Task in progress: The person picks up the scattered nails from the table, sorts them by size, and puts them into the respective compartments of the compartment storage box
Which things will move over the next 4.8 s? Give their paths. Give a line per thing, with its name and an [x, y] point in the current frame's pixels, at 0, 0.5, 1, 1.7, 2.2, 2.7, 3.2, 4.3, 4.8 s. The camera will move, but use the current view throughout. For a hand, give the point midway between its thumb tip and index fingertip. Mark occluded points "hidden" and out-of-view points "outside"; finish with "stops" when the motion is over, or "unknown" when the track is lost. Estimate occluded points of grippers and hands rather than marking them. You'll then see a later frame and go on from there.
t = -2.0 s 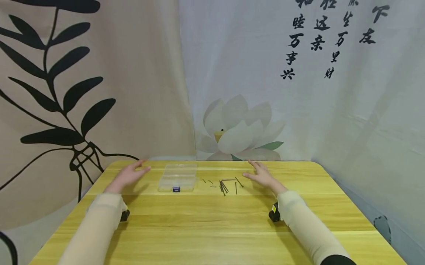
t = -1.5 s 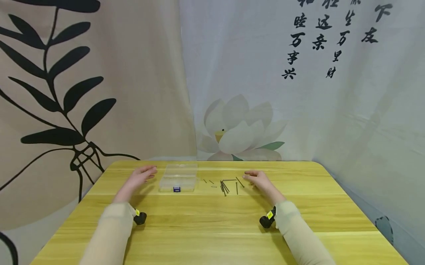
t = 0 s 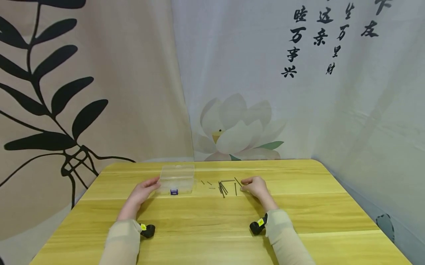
long dark nail: [238, 182] [238, 184] [237, 183] [237, 186] [239, 179] [240, 173] [239, 174] [229, 169] [218, 172]
right hand: [237, 185] [238, 187] [238, 187] [239, 187] [242, 182] [242, 177] [241, 176] [231, 171] [221, 173]

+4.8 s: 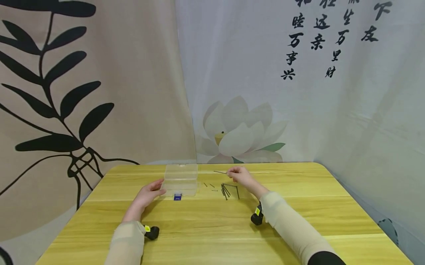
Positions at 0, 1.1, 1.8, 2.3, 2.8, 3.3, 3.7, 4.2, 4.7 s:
long dark nail: [220, 172] [198, 171] [188, 180] [189, 184] [192, 184] [188, 185] stops
right hand: [223, 173] [200, 172] [191, 180] [190, 181] [196, 179] [191, 181] [204, 178] [227, 178] [232, 185]

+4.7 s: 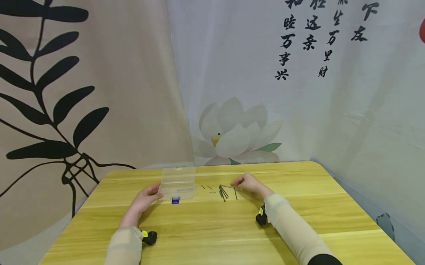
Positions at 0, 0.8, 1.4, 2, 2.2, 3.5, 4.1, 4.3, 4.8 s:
long dark nail: hidden [235, 194] [233, 195] [232, 198] [232, 199] [230, 172] [222, 168] [218, 168] [208, 169]
right hand: [230, 186] [230, 188] [232, 189] [235, 194] [235, 195] [233, 171] [225, 167] [221, 167] [210, 168]

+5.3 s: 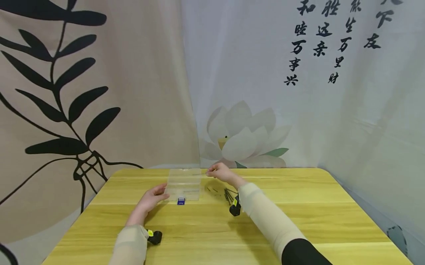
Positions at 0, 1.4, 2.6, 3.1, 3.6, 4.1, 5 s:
long dark nail: [200, 174] [186, 186] stops
right hand: [203, 174] [188, 184] [218, 175] [230, 185] [232, 191] stops

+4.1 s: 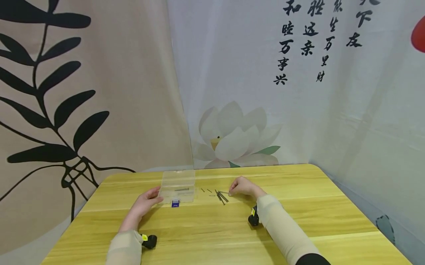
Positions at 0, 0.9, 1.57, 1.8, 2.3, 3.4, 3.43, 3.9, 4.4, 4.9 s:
long dark nail: [224, 192] [225, 191] [225, 177] [227, 170] [225, 162] [197, 176] [196, 176] [187, 178] [180, 182] [182, 189]
right hand: [226, 193] [227, 192] [228, 179] [227, 172] [226, 164] [200, 176] [199, 176] [189, 179] [183, 182] [184, 186]

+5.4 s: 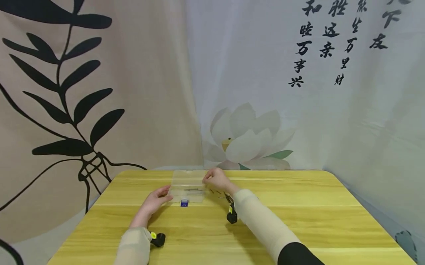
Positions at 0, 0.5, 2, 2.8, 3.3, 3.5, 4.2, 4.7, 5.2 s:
long dark nail: [234, 200] [234, 200] [234, 200] [236, 196] [235, 198] [236, 198] [240, 189] [243, 179] [243, 179]
right hand: [200, 182] [218, 178] [234, 201] [237, 199] [238, 200] [239, 200] [242, 190] [244, 182] [243, 182]

